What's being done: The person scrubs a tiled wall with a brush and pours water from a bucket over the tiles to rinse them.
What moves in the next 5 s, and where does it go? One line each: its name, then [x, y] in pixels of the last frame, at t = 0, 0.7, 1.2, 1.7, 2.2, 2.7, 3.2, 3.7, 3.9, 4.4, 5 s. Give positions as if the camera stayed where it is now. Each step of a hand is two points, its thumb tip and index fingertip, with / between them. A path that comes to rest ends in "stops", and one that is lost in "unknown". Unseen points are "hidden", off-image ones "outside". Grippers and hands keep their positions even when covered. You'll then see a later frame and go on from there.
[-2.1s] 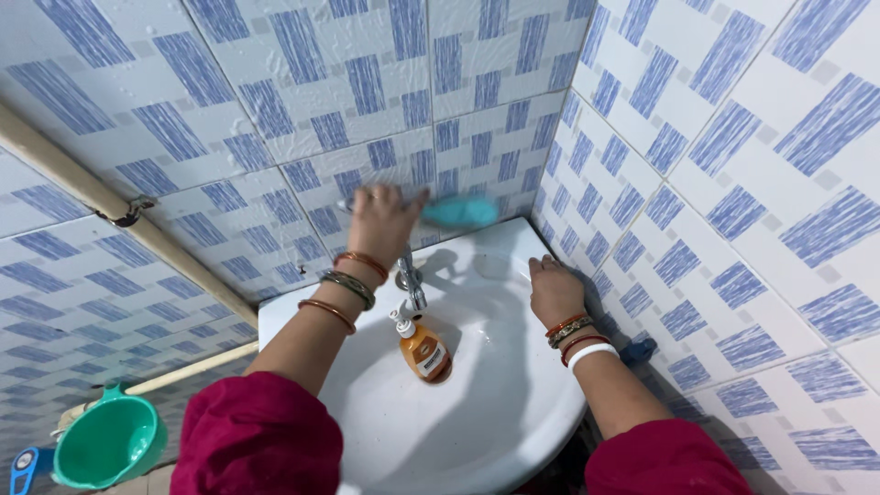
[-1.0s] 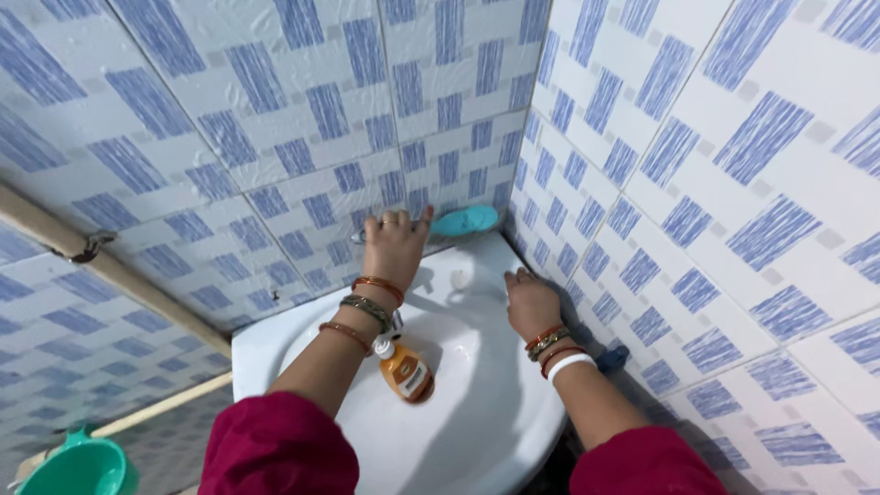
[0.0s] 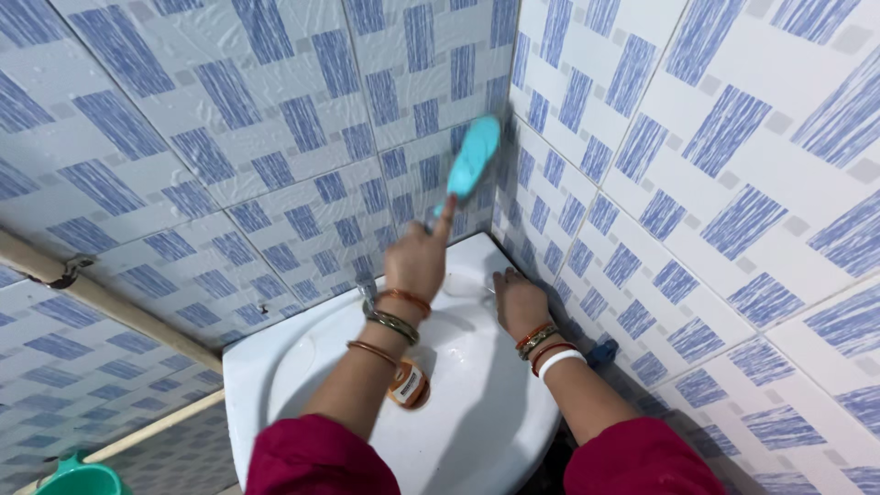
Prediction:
turquoise scrub brush: [459, 182] [433, 148] [439, 197] [424, 212] [431, 243] [434, 247] [404, 253] [419, 251] [450, 247] [405, 261] [446, 250]
left hand: [427, 241]/[449, 195] [403, 223]/[426, 177] [403, 233]/[427, 202] [392, 240]/[415, 204] [407, 258]/[421, 235] [409, 271]/[425, 241] [382, 277]/[394, 245] [403, 280]/[412, 244] [435, 269]/[440, 242] [390, 281]/[384, 271] [428, 281]/[423, 264]

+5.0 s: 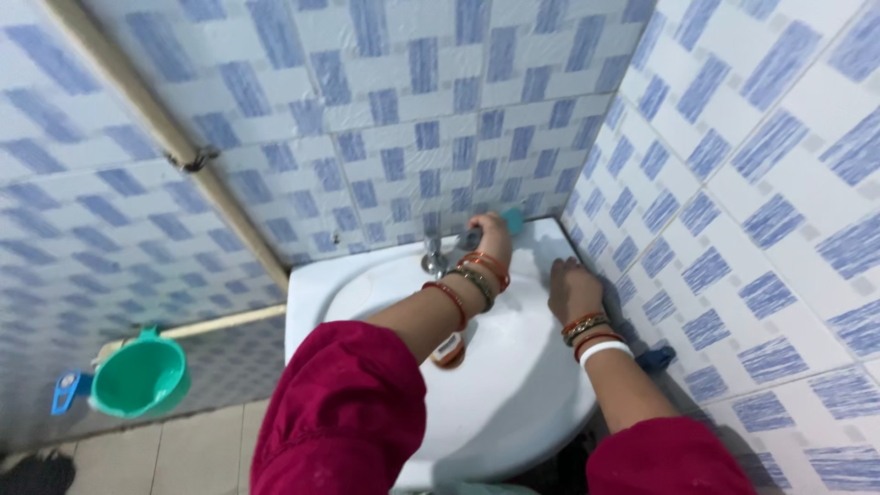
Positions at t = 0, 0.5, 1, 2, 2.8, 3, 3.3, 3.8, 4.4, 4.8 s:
turquoise scrub brush: [505, 224] [445, 260] [336, 357] [384, 366] stops
green plastic mug: [139, 377] [139, 377] [139, 377] [139, 377] [145, 362] [109, 366] [114, 383] [146, 410] [94, 411] [100, 410]
blue tap handle: [65, 392] [65, 392] [65, 392] [65, 392] [65, 392] [65, 392] [65, 392] [78, 390] [97, 381] [97, 377]
left hand: [483, 249]/[481, 231] [413, 281]/[405, 266] [298, 390]/[291, 378] [203, 400]/[199, 386] [141, 390]/[140, 403] [105, 384]/[113, 389] [97, 384]/[100, 390] [84, 387]/[114, 371] [101, 398]/[108, 372] [104, 392]/[105, 363]
right hand: [564, 282]/[561, 274] [550, 295]/[555, 275] [550, 278]/[559, 262] [226, 356]/[227, 349] [138, 393]/[134, 381] [135, 385]/[84, 353] [154, 373]/[126, 361] [169, 405]/[166, 394] [123, 410]/[124, 393] [123, 407]/[121, 390]

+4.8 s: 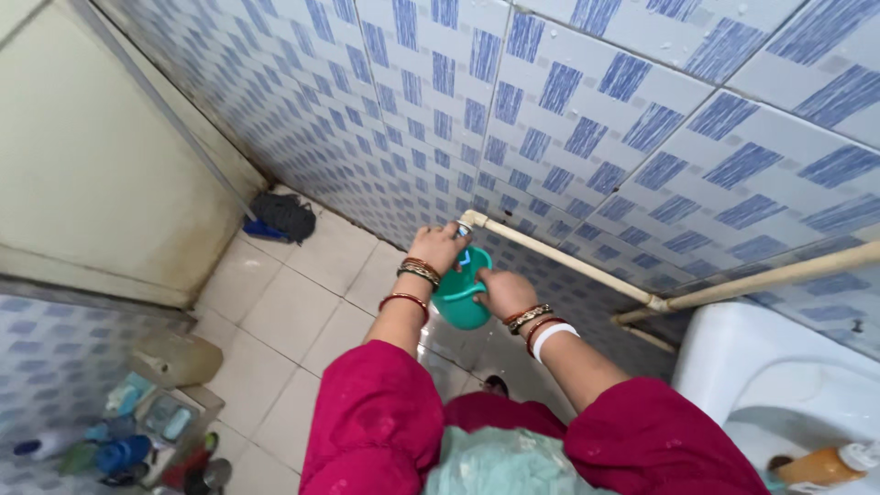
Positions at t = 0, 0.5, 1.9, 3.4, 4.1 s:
green plastic mug: [462, 290] [463, 288] [445, 305] [444, 296] [439, 293]
left hand: [454, 263]/[467, 238] [457, 278]/[473, 250] [453, 284]/[471, 276] [425, 284]/[410, 259] [410, 286]/[414, 266]
right hand: [475, 300]/[479, 281] [477, 297]/[477, 280] [456, 312]/[461, 302] [448, 312]/[456, 302] [457, 319]/[454, 302]

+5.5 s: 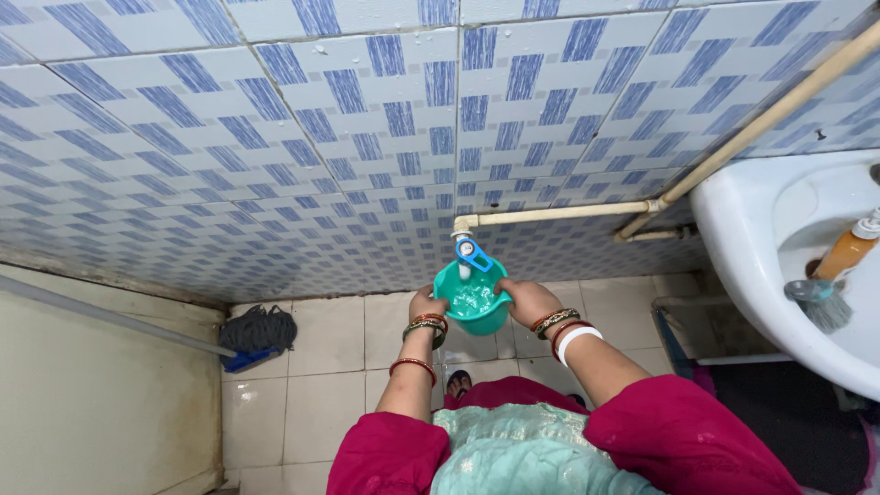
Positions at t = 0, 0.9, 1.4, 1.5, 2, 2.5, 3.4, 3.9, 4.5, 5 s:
green plastic mug: [473, 296] [474, 296] [472, 297] [473, 297] [473, 296] [475, 296] [479, 295] [486, 310] [604, 318] outside
left hand: [446, 305]/[435, 285] [447, 305]/[435, 286] [448, 304]/[436, 287] [447, 306]/[436, 286] [447, 304]/[436, 286] [447, 304]/[437, 286] [454, 280]/[437, 273] [499, 261]/[456, 240] [491, 256]/[491, 215] [812, 141]/[857, 123]
right hand: [512, 304]/[498, 290] [513, 304]/[499, 291] [514, 304]/[499, 291] [513, 304]/[500, 290] [514, 306]/[500, 291] [516, 307]/[501, 292] [514, 305]/[502, 292] [513, 310]/[504, 297] [631, 342]/[629, 320] outside

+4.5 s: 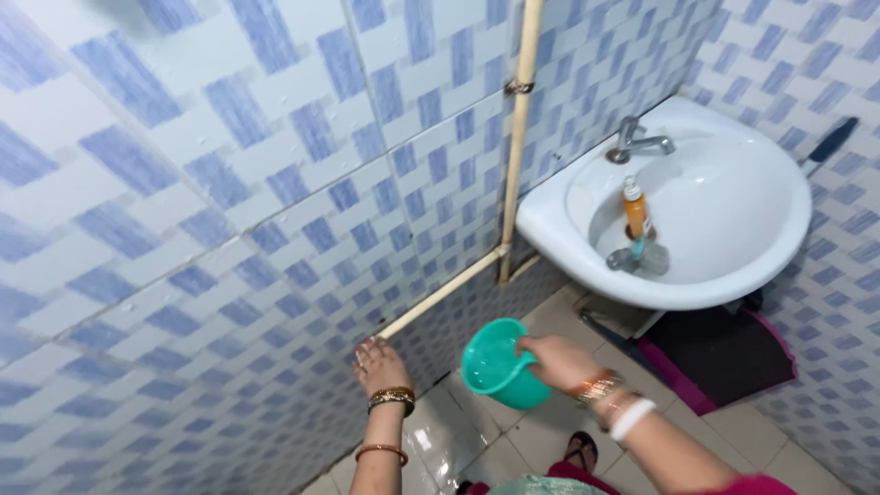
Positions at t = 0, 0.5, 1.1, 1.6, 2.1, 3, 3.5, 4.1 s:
green plastic mug: [503, 363] [675, 167] outside [741, 151] [703, 181] [628, 240] [493, 352] [429, 397]
blue tap handle: hidden hidden hidden hidden hidden [420, 368] [402, 377] [405, 391]
left hand: [401, 368]/[380, 335] [526, 172]/[539, 151] [552, 71]/[555, 41] [594, 38]/outside [589, 60]/outside [516, 280]/[521, 255] [415, 397]/[406, 363] [418, 408]/[413, 375]
right hand: [532, 368]/[520, 351] [705, 105]/[691, 90] outside [745, 99]/[738, 85] unknown

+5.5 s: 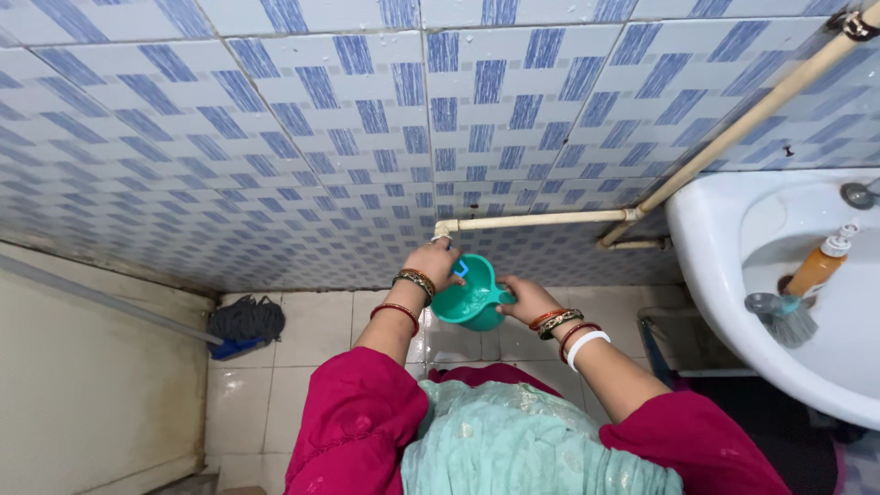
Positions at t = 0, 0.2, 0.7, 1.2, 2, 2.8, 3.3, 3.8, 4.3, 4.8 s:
green plastic mug: [469, 293] [469, 292] [473, 292] [461, 294] [452, 298] stops
right hand: [497, 311]/[496, 279] [497, 308]/[496, 277] [500, 310]/[500, 280] [486, 317]/[490, 289] [467, 329]/[480, 302] stops

